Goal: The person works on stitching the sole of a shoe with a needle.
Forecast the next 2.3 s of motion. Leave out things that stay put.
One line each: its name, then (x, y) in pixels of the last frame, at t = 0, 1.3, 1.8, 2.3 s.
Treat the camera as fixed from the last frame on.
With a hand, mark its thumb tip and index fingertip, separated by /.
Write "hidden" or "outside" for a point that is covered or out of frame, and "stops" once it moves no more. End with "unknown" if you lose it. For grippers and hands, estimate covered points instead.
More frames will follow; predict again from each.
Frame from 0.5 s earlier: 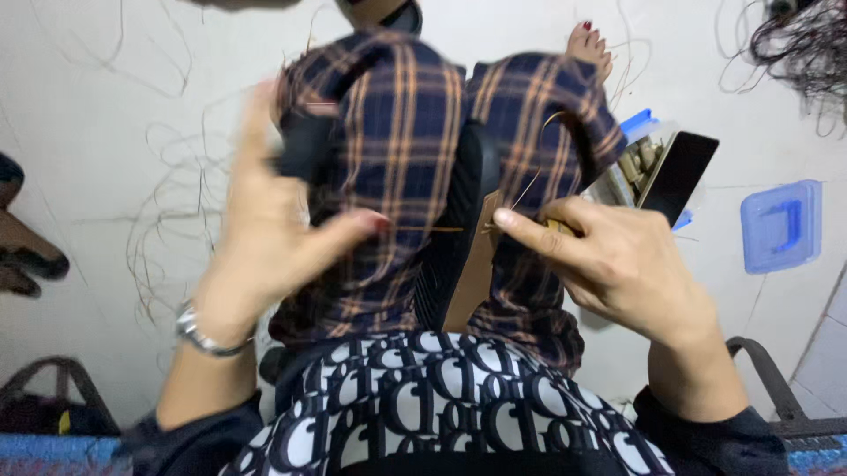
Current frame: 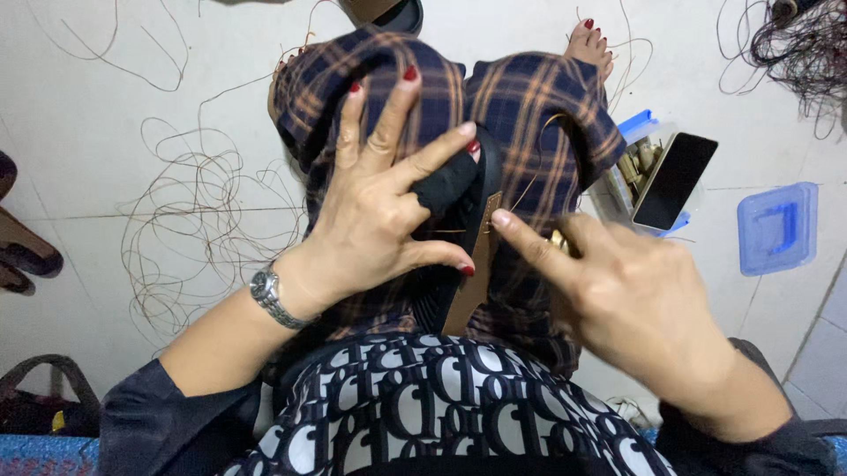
stitching awl (hooked needle with handle): (559, 241) (593, 294) (561, 266) (846, 224)
orange stitching thread: (450, 231) (441, 229) (463, 221) (421, 213)
left hand: (483, 274)/(455, 182) (457, 270)/(415, 225) (468, 275)/(425, 242) (213, 175)/(180, 156)
right hand: (556, 272)/(499, 215) (596, 308)/(569, 255) (540, 280)/(523, 260) (841, 172)/(830, 164)

